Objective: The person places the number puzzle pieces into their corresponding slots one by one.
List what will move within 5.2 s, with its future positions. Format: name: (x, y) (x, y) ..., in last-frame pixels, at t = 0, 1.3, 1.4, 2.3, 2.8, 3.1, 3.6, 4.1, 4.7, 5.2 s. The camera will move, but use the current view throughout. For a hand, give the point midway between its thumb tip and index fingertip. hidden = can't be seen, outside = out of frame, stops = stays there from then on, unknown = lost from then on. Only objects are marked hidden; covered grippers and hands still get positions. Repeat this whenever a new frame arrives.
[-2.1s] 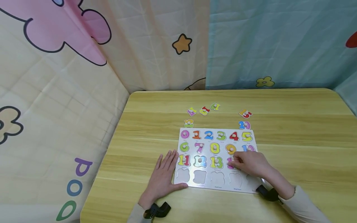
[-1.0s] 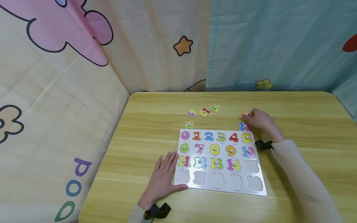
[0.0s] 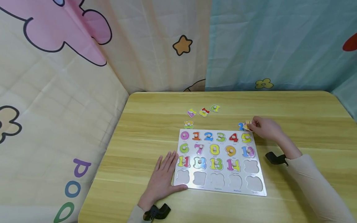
orange and red number 15 puzzle piece: (247, 126) (251, 166) stops
right hand: (252, 128) (254, 168) (254, 168) (252, 168) (252, 169) (252, 170) (246, 163) (203, 132) (187, 125) (188, 129)

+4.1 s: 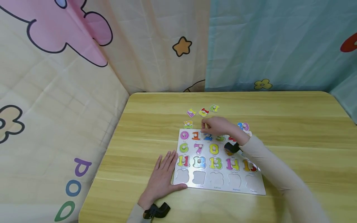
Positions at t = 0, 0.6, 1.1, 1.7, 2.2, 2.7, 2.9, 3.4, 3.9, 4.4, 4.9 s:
green and orange number 16 puzzle piece: (188, 125) (187, 124) (186, 126) (183, 171) (181, 174) (180, 174) (180, 174) (182, 175) stops
right hand: (202, 132) (187, 125) (187, 128) (183, 176) (179, 179) (180, 178) (179, 178) (180, 172) (188, 118) (190, 113) (192, 118)

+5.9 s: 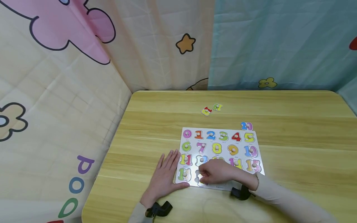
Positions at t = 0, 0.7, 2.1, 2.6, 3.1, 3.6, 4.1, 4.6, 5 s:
red and yellow number 18 puzzle piece: (207, 111) (207, 111) (207, 111) (207, 111) (205, 111) (205, 115) (214, 149) (221, 178) (218, 179)
right hand: (203, 181) (200, 177) (198, 162) (207, 110) (205, 112) (208, 116) (216, 150) (223, 179) (218, 181)

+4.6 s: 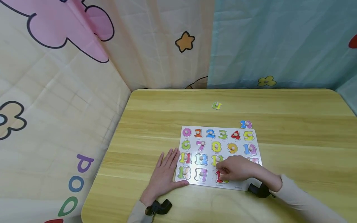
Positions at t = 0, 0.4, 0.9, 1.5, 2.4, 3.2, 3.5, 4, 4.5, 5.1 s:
yellow and green number 19 puzzle piece: (217, 106) (217, 106) (217, 106) (217, 106) (216, 106) (219, 116) (228, 133) (238, 168) (235, 178) (234, 178)
right hand: (222, 177) (218, 179) (218, 179) (218, 179) (217, 106) (221, 116) (231, 136) (240, 169) (236, 179) (235, 181)

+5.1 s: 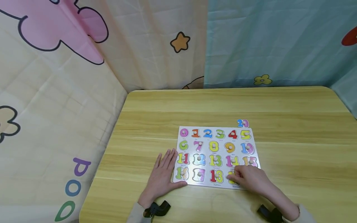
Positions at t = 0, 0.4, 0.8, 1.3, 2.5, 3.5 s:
blue and pink number 20 puzzle piece: (243, 123) (243, 123) (243, 123) (241, 124) (254, 143) (250, 179)
right hand: (233, 180) (233, 181) (239, 142) (243, 123) (256, 145) (251, 182)

